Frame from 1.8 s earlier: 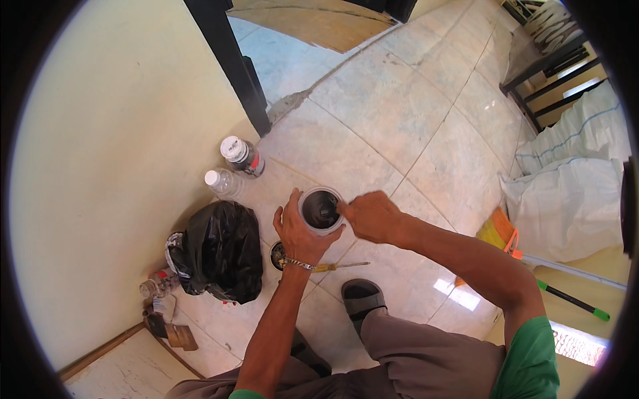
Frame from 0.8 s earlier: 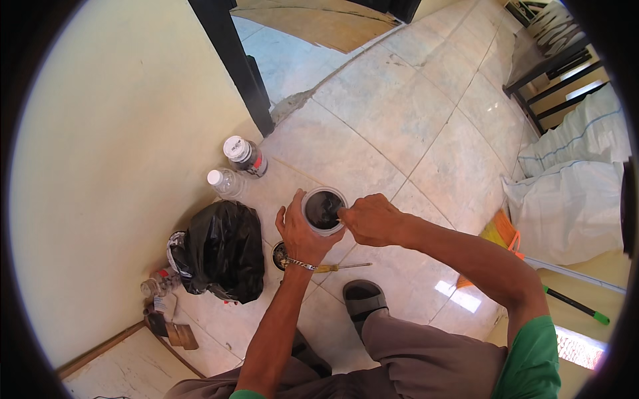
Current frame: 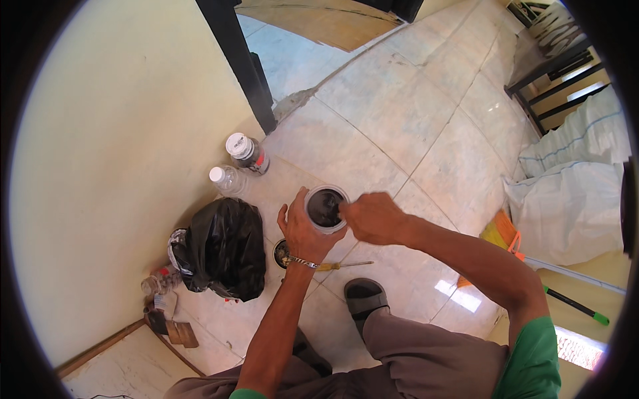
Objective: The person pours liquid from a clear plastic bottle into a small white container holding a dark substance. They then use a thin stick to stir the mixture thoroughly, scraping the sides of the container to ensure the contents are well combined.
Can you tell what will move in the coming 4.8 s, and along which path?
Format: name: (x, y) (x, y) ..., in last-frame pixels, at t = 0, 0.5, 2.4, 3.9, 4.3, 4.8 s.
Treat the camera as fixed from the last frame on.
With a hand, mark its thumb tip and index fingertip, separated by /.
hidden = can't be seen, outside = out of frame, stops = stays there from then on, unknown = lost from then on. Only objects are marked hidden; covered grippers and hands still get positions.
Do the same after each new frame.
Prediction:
right hand: (357, 217)/(358, 214) (358, 218)/(359, 213) (360, 214)/(355, 209) (347, 202)/(349, 201) (349, 208)/(353, 209) (348, 211)/(344, 207)

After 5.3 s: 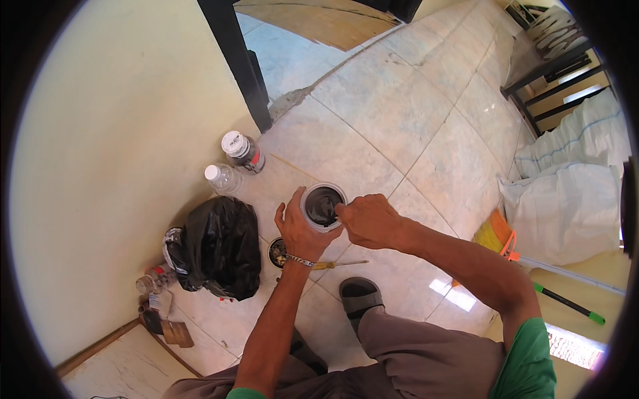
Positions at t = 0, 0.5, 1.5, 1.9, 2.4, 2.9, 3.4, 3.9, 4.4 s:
thin wooden stirring stick: (332, 210) (341, 201) (352, 208) (354, 214) (358, 206) (360, 196) (352, 207) (350, 210) (356, 195)
left hand: (340, 223)/(302, 187) (341, 224)/(305, 188) (356, 217)/(316, 185) (358, 216)/(317, 184) (358, 218)/(317, 183) (358, 217)/(318, 185) (356, 218)/(317, 185) (353, 220)/(316, 185) (350, 220)/(315, 185)
right hand: (351, 219)/(349, 209) (356, 221)/(353, 212) (362, 213)/(366, 212) (367, 216)/(366, 216) (372, 209)/(367, 207) (370, 209)/(366, 205) (369, 210)/(363, 207) stops

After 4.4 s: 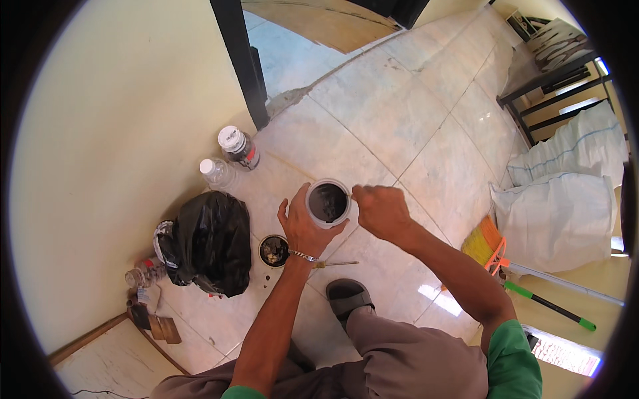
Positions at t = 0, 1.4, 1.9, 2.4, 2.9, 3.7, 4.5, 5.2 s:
thin wooden stirring stick: (348, 196) (344, 196) (339, 208) (339, 213) (347, 197) (341, 211) (346, 197) (341, 212)

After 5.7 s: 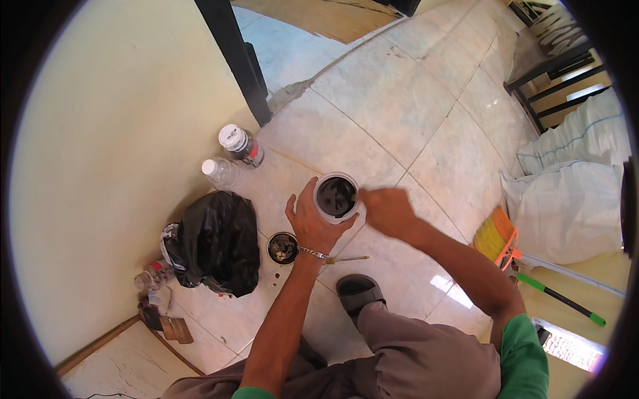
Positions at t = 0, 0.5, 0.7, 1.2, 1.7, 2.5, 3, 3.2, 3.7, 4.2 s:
right hand: (368, 204)/(361, 197) (365, 197)/(362, 189) (366, 205)/(361, 200) (362, 206)/(359, 202) (364, 204)/(362, 200) (369, 211)/(364, 207) (408, 208)/(403, 206) (414, 207)/(413, 205) (418, 202)/(412, 202) (384, 200)/(380, 194)

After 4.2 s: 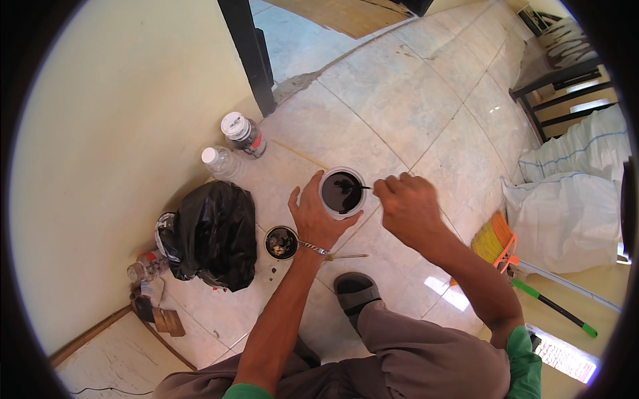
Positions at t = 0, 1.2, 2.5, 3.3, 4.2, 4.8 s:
thin wooden stirring stick: (363, 187) (361, 185) (350, 195) (362, 190) (344, 190) (358, 180)
right hand: (388, 200)/(384, 194) (370, 193)/(368, 186) (359, 188)/(364, 189) (370, 186)/(364, 185) (356, 187)/(353, 187) (363, 172)/(361, 172)

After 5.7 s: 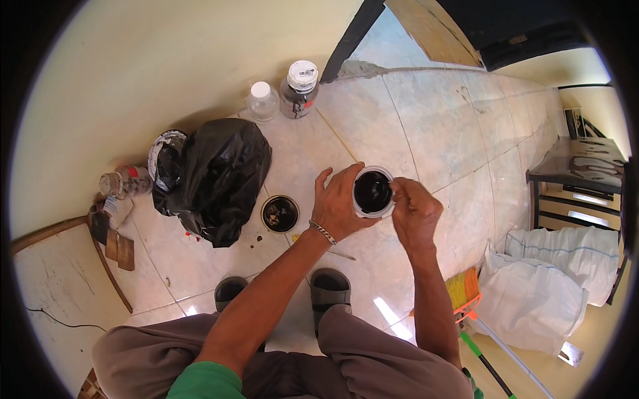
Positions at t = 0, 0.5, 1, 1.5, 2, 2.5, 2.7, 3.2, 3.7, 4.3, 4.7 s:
thin wooden stirring stick: (387, 186) (390, 198) (377, 192) (383, 184) (390, 196) (378, 199) (376, 186) (392, 188) (375, 202) (365, 194) (381, 193)
right hand: (400, 187)/(396, 183) (400, 194)/(396, 188) (390, 195)/(386, 191) (395, 188)/(391, 185) (403, 191)/(400, 189) (397, 197)/(390, 191) (390, 193)/(384, 187) (407, 186)/(401, 180) (390, 199)/(383, 193) (380, 198)/(375, 191) (392, 199)/(392, 197)

